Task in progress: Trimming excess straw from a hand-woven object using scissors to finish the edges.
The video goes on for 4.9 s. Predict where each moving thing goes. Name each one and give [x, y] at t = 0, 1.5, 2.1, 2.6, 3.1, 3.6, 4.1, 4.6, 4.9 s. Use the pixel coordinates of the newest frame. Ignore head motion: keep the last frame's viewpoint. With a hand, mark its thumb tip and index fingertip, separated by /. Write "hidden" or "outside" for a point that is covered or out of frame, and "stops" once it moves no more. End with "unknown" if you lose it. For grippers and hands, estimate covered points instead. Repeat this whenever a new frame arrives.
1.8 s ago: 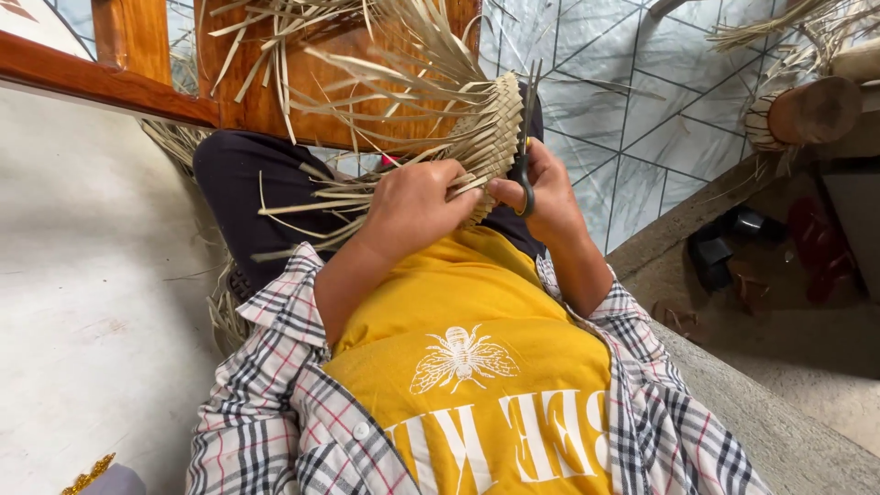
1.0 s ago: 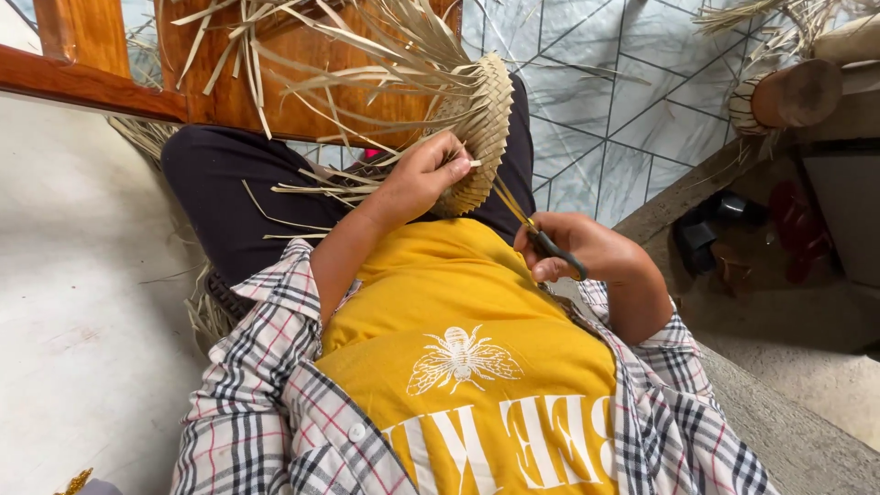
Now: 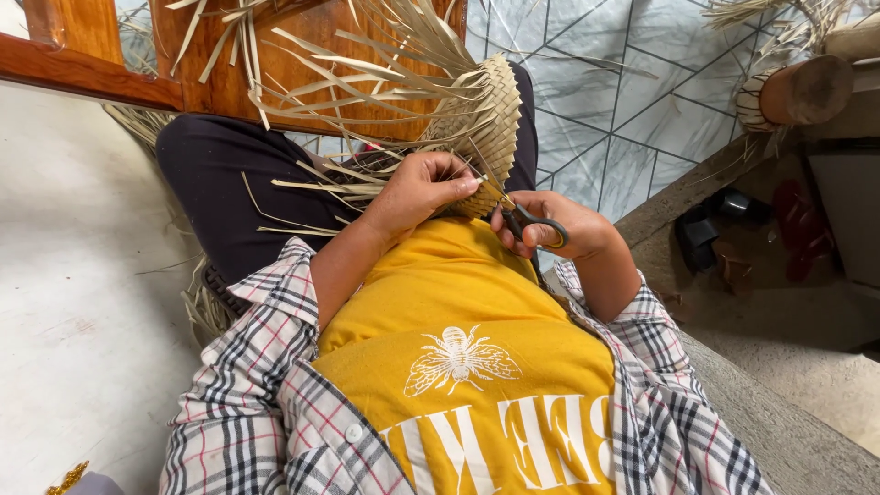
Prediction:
black-handled scissors: [510, 208] [528, 132] [526, 129] [525, 132] [516, 142] [535, 213] [524, 214] [506, 191] [506, 190]
bunch of straw offcuts: [344, 186] [339, 184] [331, 195] [326, 192] [337, 203] [336, 197] stops
left hand: [476, 189]/[472, 186] [449, 161]/[450, 174] [452, 189]/[450, 173] [455, 185]/[454, 173] [470, 174]/[467, 175] [462, 166]/[466, 162] [469, 171]/[463, 169] stops
right hand: [528, 237]/[502, 225] [490, 165]/[508, 134] [488, 154]/[500, 137] [488, 157]/[507, 142] [479, 176]/[499, 141] [531, 261]/[518, 222] [534, 254]/[513, 233] [514, 227]/[498, 212] [517, 222]/[496, 210]

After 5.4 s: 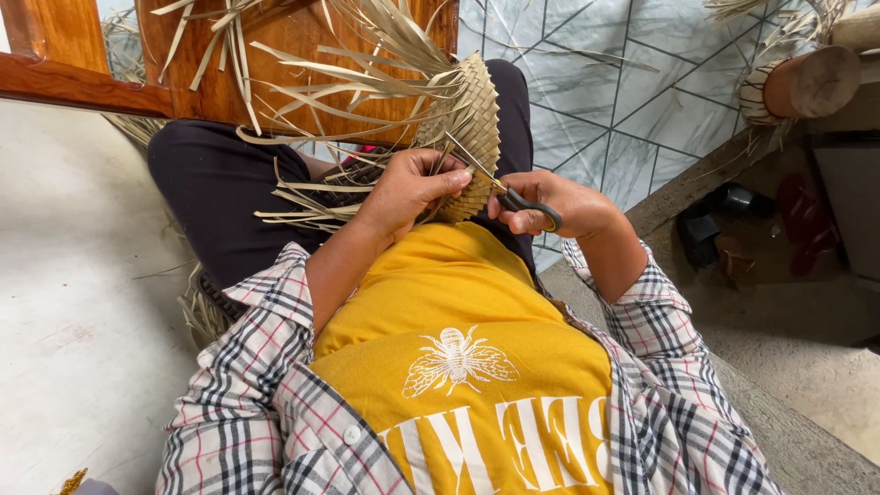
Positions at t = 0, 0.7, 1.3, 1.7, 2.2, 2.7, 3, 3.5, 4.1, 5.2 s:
black-handled scissors: [503, 191] [526, 119] [520, 115] [512, 134] [520, 153] [526, 219] [531, 225] [518, 229] [508, 214] [546, 143]
woven straw basket: [461, 138] [462, 135] [462, 136] [460, 142] [486, 125] [483, 140] [484, 148] [479, 147] [479, 152] [470, 141]
bunch of straw offcuts: [333, 198] [338, 201] [327, 203] [328, 208] [333, 206] [330, 205] [339, 196] [347, 199] [353, 204] [352, 208]
left hand: [470, 179]/[464, 175] [462, 177]/[459, 187] [452, 181]/[456, 150] [464, 185]/[451, 181] [465, 170]/[455, 182] [456, 184]/[448, 179] [466, 178]/[455, 174] [468, 177]/[467, 182] [476, 189]/[474, 190] [461, 176]/[465, 184]
right hand: [509, 227]/[497, 213] [494, 154]/[508, 119] [484, 155]/[502, 120] [476, 173]/[493, 132] [481, 182]/[506, 152] [518, 270]/[506, 234] [529, 273]/[513, 240] [524, 273]/[505, 250] [520, 249]/[497, 233] [499, 181]/[518, 146]

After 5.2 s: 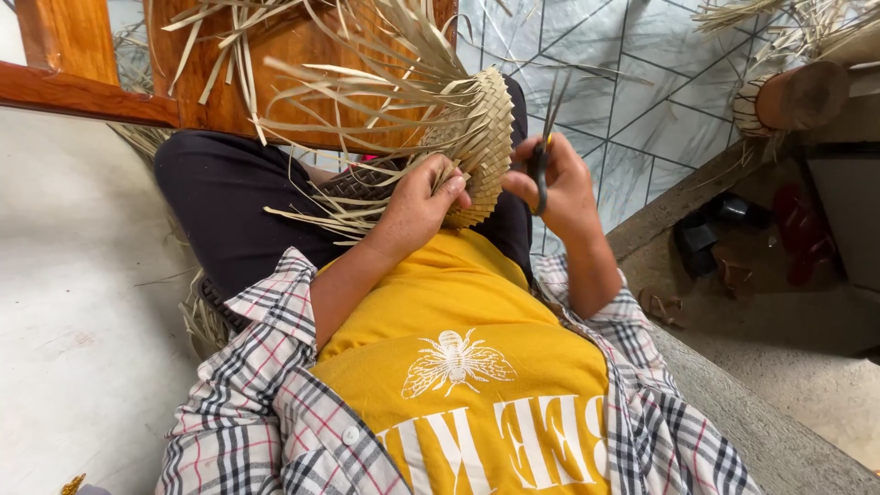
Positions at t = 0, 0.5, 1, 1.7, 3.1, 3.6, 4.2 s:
black-handled scissors: [543, 148] [530, 135] [529, 137] [527, 140] [515, 228] [513, 217] [511, 211]
bunch of straw offcuts: [353, 210] [349, 207] [351, 202] [335, 183] [341, 202] [347, 208] [346, 210]
left hand: [461, 180]/[464, 188] [452, 187]/[457, 184] [456, 186]/[461, 171] [453, 184]/[461, 179] [457, 165]/[452, 178] [474, 193]/[468, 197] [475, 199]/[466, 205]
right hand: [498, 185]/[516, 151] [488, 167]/[510, 138] [492, 173]/[508, 141] [487, 177]/[505, 139] [516, 278]/[503, 248] [517, 261]/[503, 238] [522, 253]/[502, 232]

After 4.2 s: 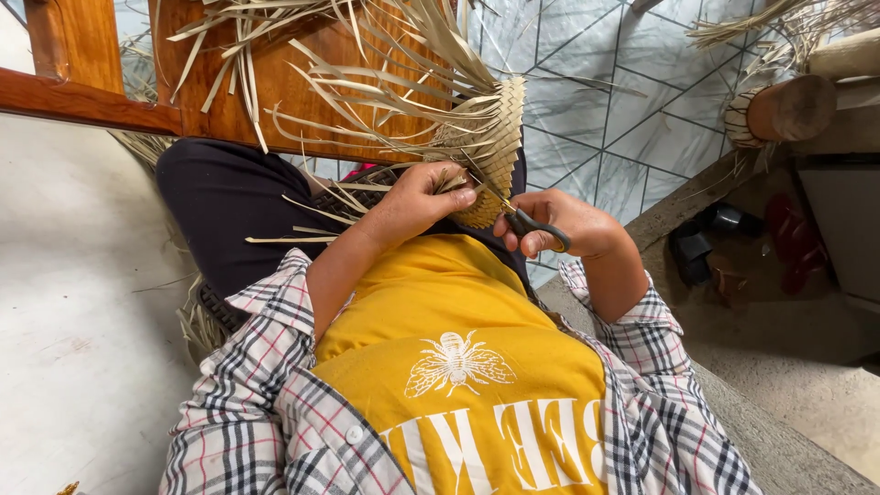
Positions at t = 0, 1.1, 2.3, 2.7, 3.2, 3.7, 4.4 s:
black-handled scissors: [510, 209] [609, 158] [511, 142] [525, 146] [531, 240] [506, 224] [502, 219]
bunch of straw offcuts: [346, 209] [352, 210] [336, 194] [353, 185] [358, 187] [356, 192] [353, 193]
left hand: [474, 198]/[465, 204] [465, 188]/[461, 195] [465, 179]/[469, 179] [467, 174]/[464, 169] [475, 173]/[471, 180] [472, 195]/[469, 193] [474, 202]/[471, 197]
right hand: [521, 250]/[501, 230] [569, 214]/[571, 188] [480, 180]/[492, 151] [486, 186]/[505, 157] [526, 290]/[521, 264] [505, 268]/[496, 242] [499, 263]/[490, 237]

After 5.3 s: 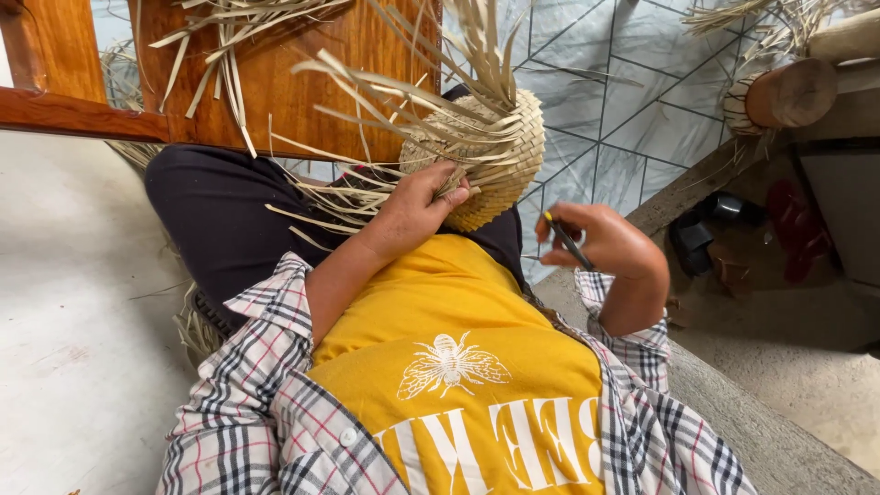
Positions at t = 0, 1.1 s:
black-handled scissors: [555, 227] [545, 68]
woven straw basket: [476, 157] [465, 106]
bunch of straw offcuts: [352, 199] [332, 197]
left hand: [468, 196]/[465, 189] [462, 168]/[456, 161]
right hand: [540, 264]/[541, 233] [510, 97]/[528, 60]

